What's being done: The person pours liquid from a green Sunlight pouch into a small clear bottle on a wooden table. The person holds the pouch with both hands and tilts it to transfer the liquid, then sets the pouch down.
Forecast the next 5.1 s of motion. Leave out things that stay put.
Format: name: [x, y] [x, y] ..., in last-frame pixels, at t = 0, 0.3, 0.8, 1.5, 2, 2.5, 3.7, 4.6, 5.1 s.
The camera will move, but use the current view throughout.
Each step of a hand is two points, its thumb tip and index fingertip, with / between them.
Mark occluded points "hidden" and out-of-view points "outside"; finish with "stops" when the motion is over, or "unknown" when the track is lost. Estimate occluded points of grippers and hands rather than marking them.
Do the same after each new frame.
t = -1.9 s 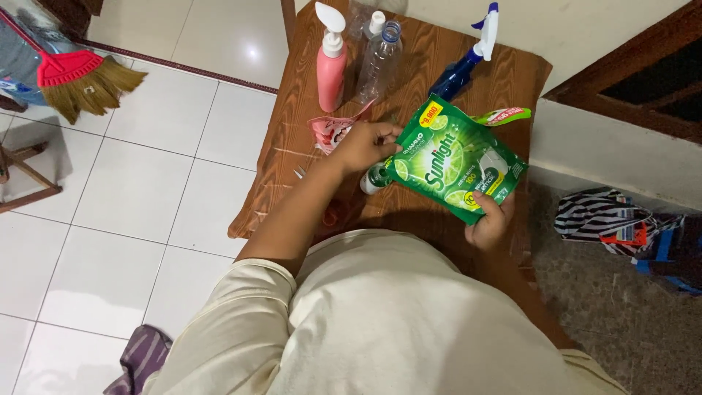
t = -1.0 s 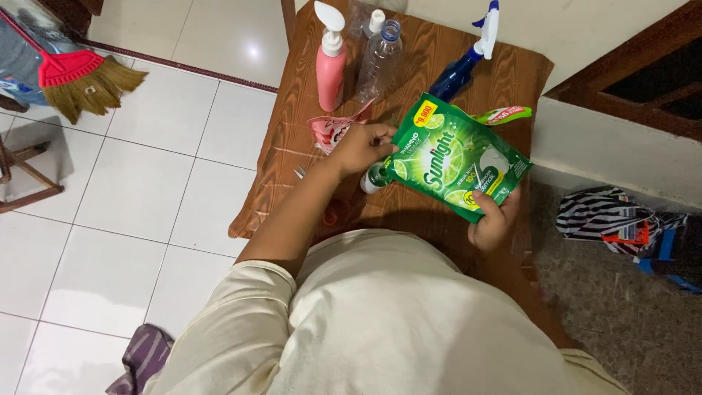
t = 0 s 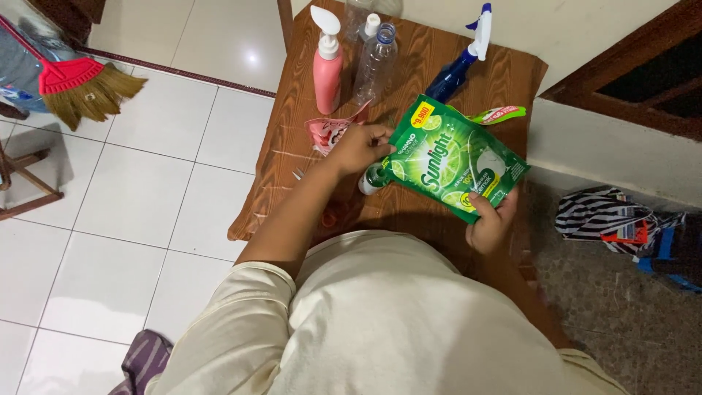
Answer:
left hand: [394, 150]/[399, 141] [403, 149]/[409, 138] [407, 147]/[414, 133] [400, 150]/[405, 136] [394, 151]/[399, 139] [393, 151]/[398, 140] [405, 145]/[411, 133] [399, 150]/[403, 138] [395, 151]/[399, 140]

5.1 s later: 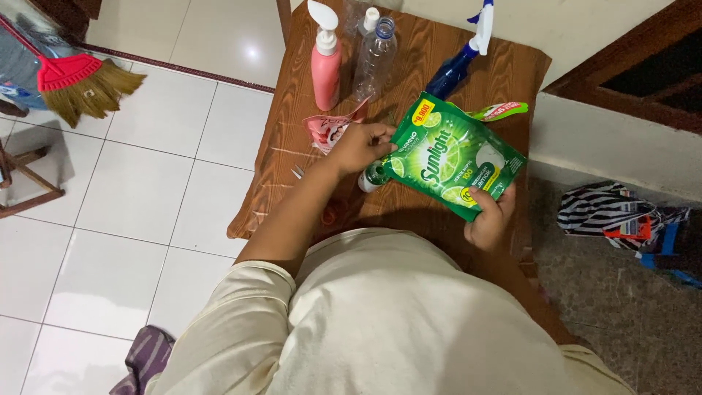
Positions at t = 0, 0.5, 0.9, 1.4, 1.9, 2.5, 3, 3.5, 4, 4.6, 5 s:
left hand: [393, 149]/[398, 137] [390, 149]/[395, 139] [390, 149]/[395, 138] [393, 147]/[398, 136] [409, 143]/[416, 130] [400, 147]/[406, 133] [392, 148]/[396, 137] [390, 148]/[393, 140] [391, 149]/[395, 141] [408, 144]/[415, 130] [405, 146]/[411, 131]

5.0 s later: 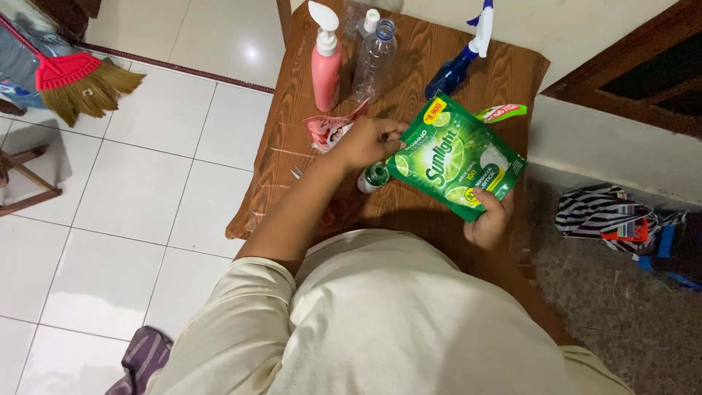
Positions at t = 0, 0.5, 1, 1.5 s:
left hand: [405, 148]/[411, 133] [395, 149]/[400, 136] [391, 150]/[394, 140] [390, 152]/[393, 145]

